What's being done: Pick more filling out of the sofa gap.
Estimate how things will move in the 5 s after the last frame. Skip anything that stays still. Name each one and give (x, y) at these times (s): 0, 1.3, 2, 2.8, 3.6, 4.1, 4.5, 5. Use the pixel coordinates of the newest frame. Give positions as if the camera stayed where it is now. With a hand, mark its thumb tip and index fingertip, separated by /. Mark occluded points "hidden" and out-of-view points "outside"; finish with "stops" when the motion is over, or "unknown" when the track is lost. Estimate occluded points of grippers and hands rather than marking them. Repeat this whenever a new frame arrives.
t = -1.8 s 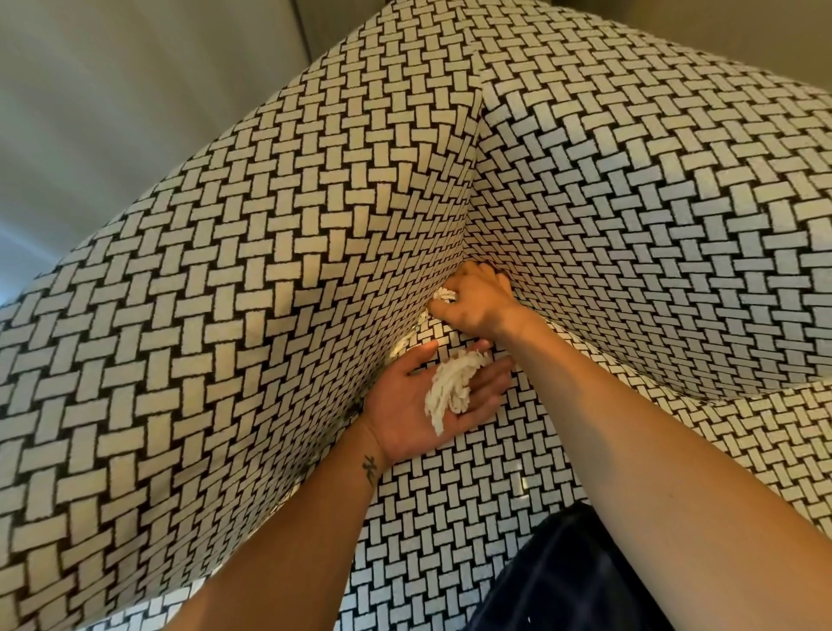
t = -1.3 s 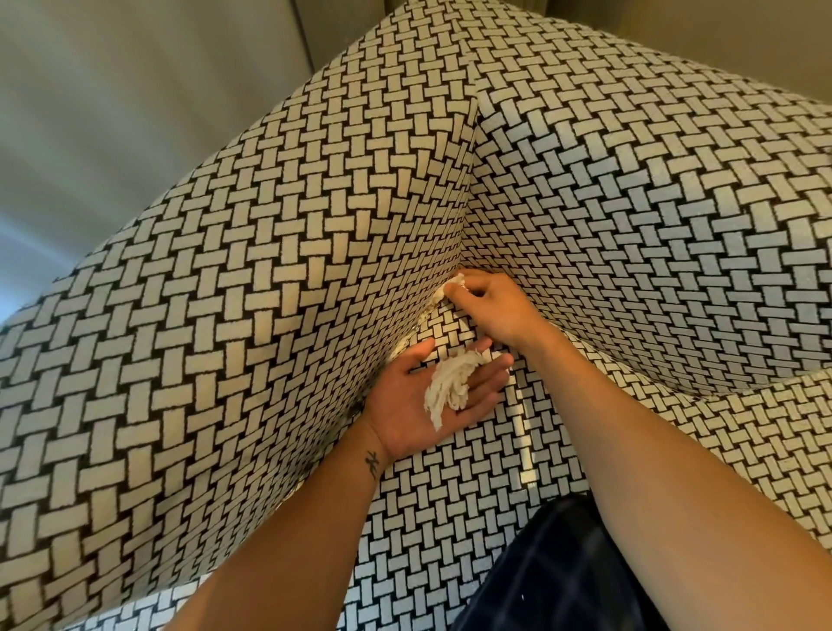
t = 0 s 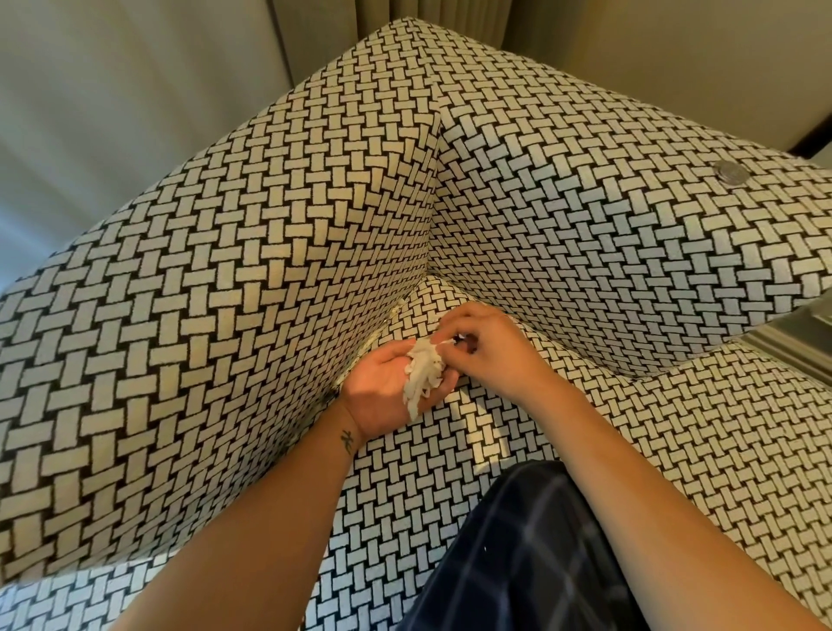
large bunch of white shredded filling: (422, 373) (420, 369) (422, 368) (420, 368) (420, 366) (423, 367) (419, 377) (472, 387)
left hand: (419, 352)/(459, 357) (424, 347)/(455, 346) (423, 348)/(456, 352) (429, 347)/(462, 351) (427, 346)/(463, 351) (428, 347)/(462, 352) (422, 344)/(449, 349) (479, 357)/(503, 360)
right hand: (437, 350)/(430, 344) (390, 310)/(407, 306) (395, 306)/(403, 320) (385, 312)/(394, 312) (396, 313)/(395, 311) (422, 320)/(419, 321) (425, 361)/(425, 347) (460, 399)/(472, 342)

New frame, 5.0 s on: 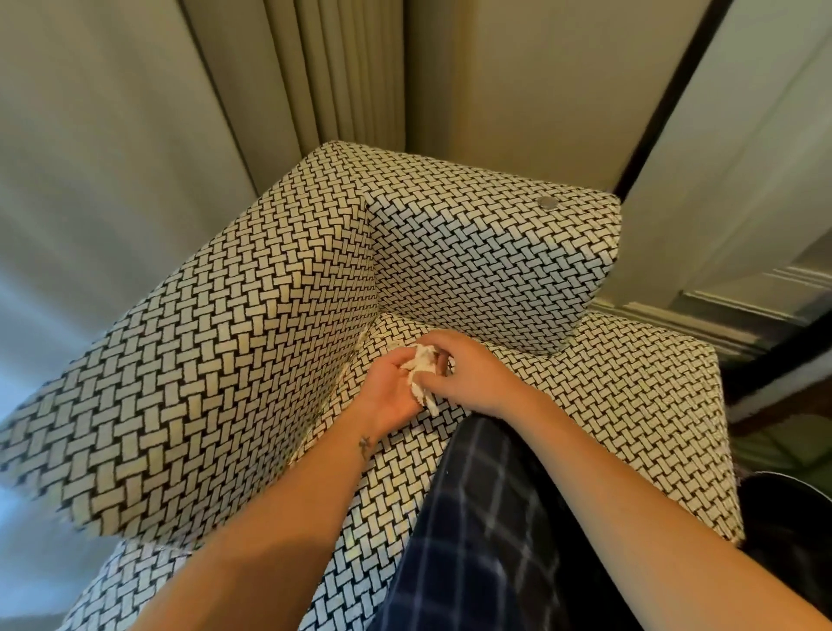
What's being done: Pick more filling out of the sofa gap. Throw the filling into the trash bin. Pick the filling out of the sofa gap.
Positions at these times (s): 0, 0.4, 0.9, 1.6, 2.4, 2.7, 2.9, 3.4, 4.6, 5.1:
large bunch of white shredded filling: (421, 370) (567, 347) (818, 413) outside outside hidden hidden hidden hidden hidden
left hand: (424, 352)/(444, 353) (558, 333)/(563, 319) (778, 379)/(798, 385) outside outside (723, 357)/(759, 385) (612, 317)/(653, 343) (396, 347)/(435, 360) (354, 361)/(411, 381) (358, 364)/(407, 376)
right hand: (414, 378)/(416, 340) (564, 353)/(560, 310) (801, 420)/(809, 390) outside outside outside/(803, 380) (707, 345)/(678, 335) (463, 318)/(449, 318) (394, 339)/(387, 343) (372, 378)/(364, 372)

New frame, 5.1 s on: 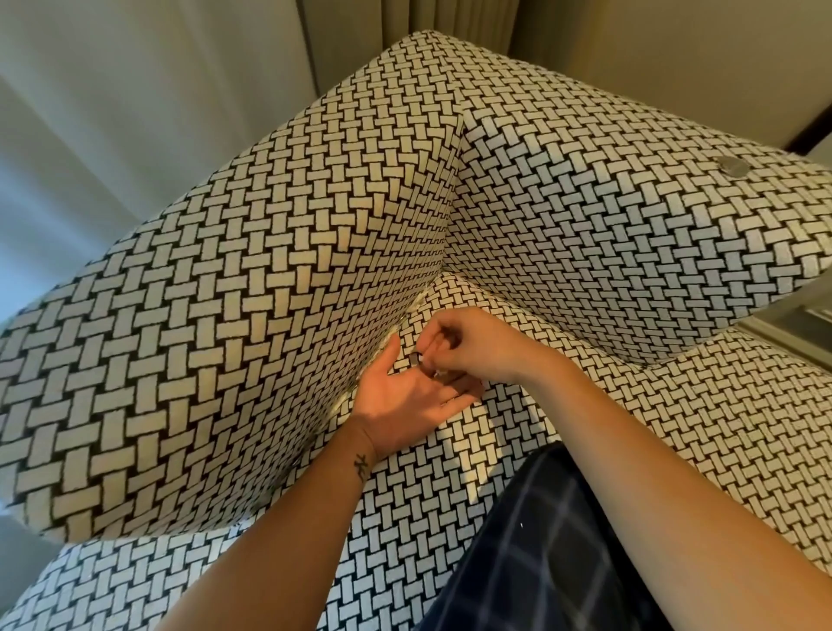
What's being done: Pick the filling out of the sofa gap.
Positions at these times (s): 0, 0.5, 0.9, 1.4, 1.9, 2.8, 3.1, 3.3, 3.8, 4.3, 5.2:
left hand: (411, 336)/(464, 359) (431, 364)/(458, 368) (433, 353)/(466, 364) (426, 344)/(468, 364) (425, 346)/(471, 366) (423, 351)/(466, 370) (424, 349)/(466, 368) (425, 350)/(466, 368) (425, 346)/(465, 365) (423, 349)/(469, 369) (434, 367)/(461, 366)
right hand: (428, 360)/(420, 350) (432, 306)/(427, 295) (400, 314)/(426, 303) (399, 319)/(432, 318) (396, 323)/(421, 322) (403, 313)/(406, 316) (409, 310)/(405, 311) (413, 306)/(409, 309) (402, 312)/(410, 308) (420, 302)/(414, 304) (433, 350)/(441, 378)

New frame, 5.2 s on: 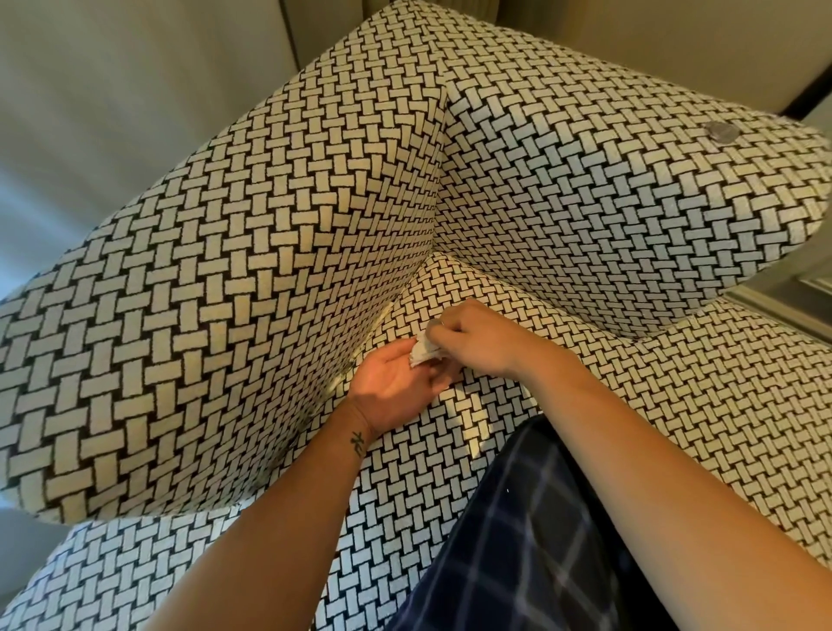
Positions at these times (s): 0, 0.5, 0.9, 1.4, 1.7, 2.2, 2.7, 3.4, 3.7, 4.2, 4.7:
small stringy bunch of white filling: (426, 350) (433, 363) (428, 370) (421, 376) (419, 362) (431, 344) (492, 304) (662, 106) (678, 89) (680, 96) (678, 97)
small silver coin: hidden (431, 326) (454, 312) hidden hidden hidden hidden (754, 117) hidden hidden hidden
left hand: (426, 346)/(453, 344) (426, 344)/(455, 340) (439, 340)/(457, 335) (421, 342)/(412, 358) (425, 337)/(422, 341) (442, 336)/(449, 324) (490, 283)/(514, 281) (685, 104)/(666, 79) (695, 93)/(685, 66) (683, 93)/(690, 67) (680, 97)/(687, 70)
right hand: (423, 329)/(433, 356) (444, 311)/(431, 333) (464, 304)/(446, 304) (468, 333)/(462, 350) (466, 358)/(459, 375) (470, 335)/(451, 339) (538, 285)/(505, 286) (769, 112)/(760, 86) (738, 129)/(724, 109) (709, 142)/(705, 137) (709, 139)/(707, 119)

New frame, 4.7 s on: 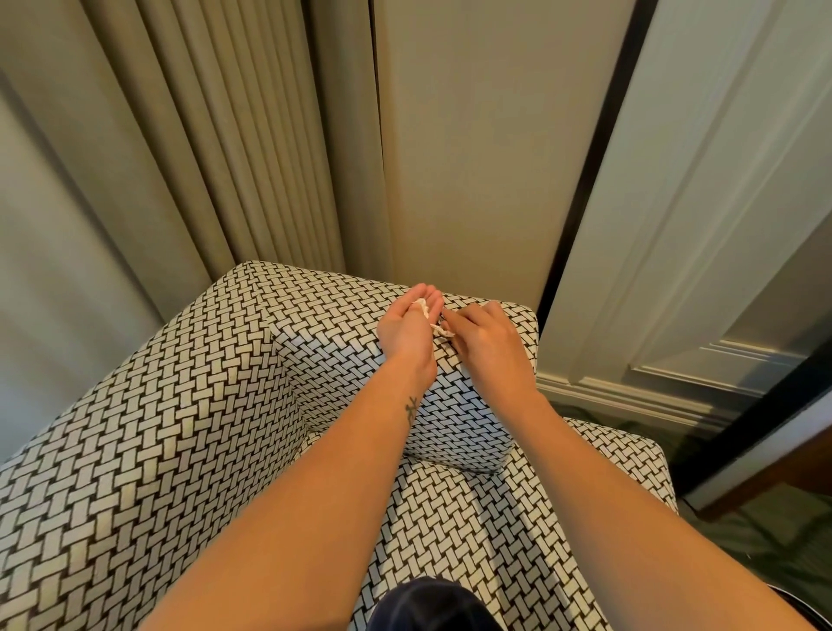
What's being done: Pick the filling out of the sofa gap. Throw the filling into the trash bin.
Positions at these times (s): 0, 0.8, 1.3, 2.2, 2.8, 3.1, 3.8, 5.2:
small stringy bunch of white filling: (422, 311) (425, 311) (423, 310) (502, 394) (804, 567) outside outside hidden
left hand: (424, 310)/(425, 292) (424, 309)/(424, 291) (426, 307)/(425, 290) (469, 361)/(520, 355) (784, 514)/(828, 524) outside outside (429, 447)/(459, 452)
right hand: (452, 332)/(448, 318) (462, 340)/(454, 322) (448, 331)/(449, 320) (520, 399)/(518, 363) (817, 582)/(820, 549) outside outside (463, 495)/(459, 453)

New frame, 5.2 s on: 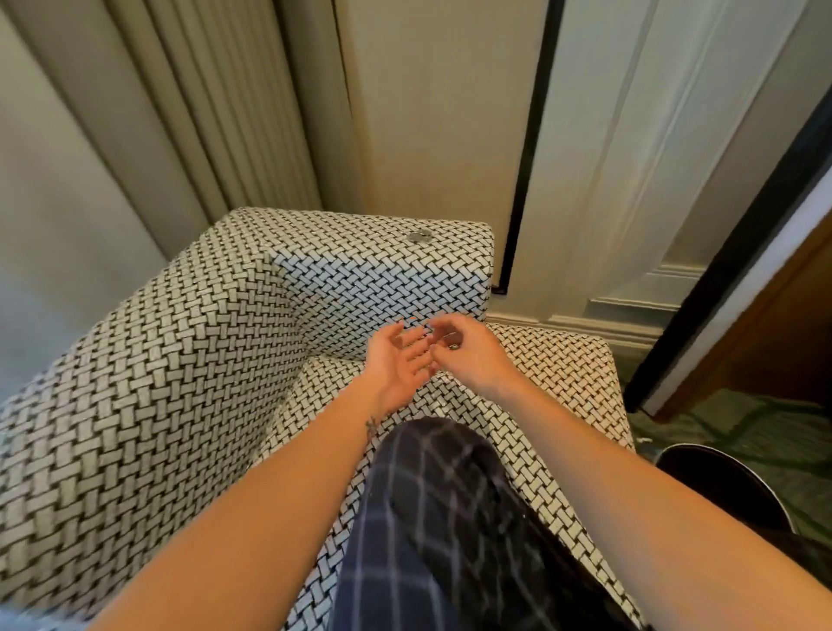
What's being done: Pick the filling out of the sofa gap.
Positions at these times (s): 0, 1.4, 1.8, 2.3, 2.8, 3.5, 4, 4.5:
small white wad of filling: hidden hidden hidden hidden (272, 417) (270, 416) (276, 438) (296, 450)
left hand: (404, 326)/(429, 334) (257, 427)/(312, 423) (258, 424)/(317, 424) (259, 426)/(320, 424) (260, 427)/(320, 423) (266, 429)/(321, 431) (276, 429)/(317, 422) (291, 441)/(314, 432)
right hand: (432, 351)/(427, 323) (251, 434)/(272, 404) (248, 440)/(282, 419) (255, 427)/(273, 420) (252, 430)/(273, 423) (264, 426)/(265, 413) (275, 450)/(264, 438) (270, 409)/(267, 405)

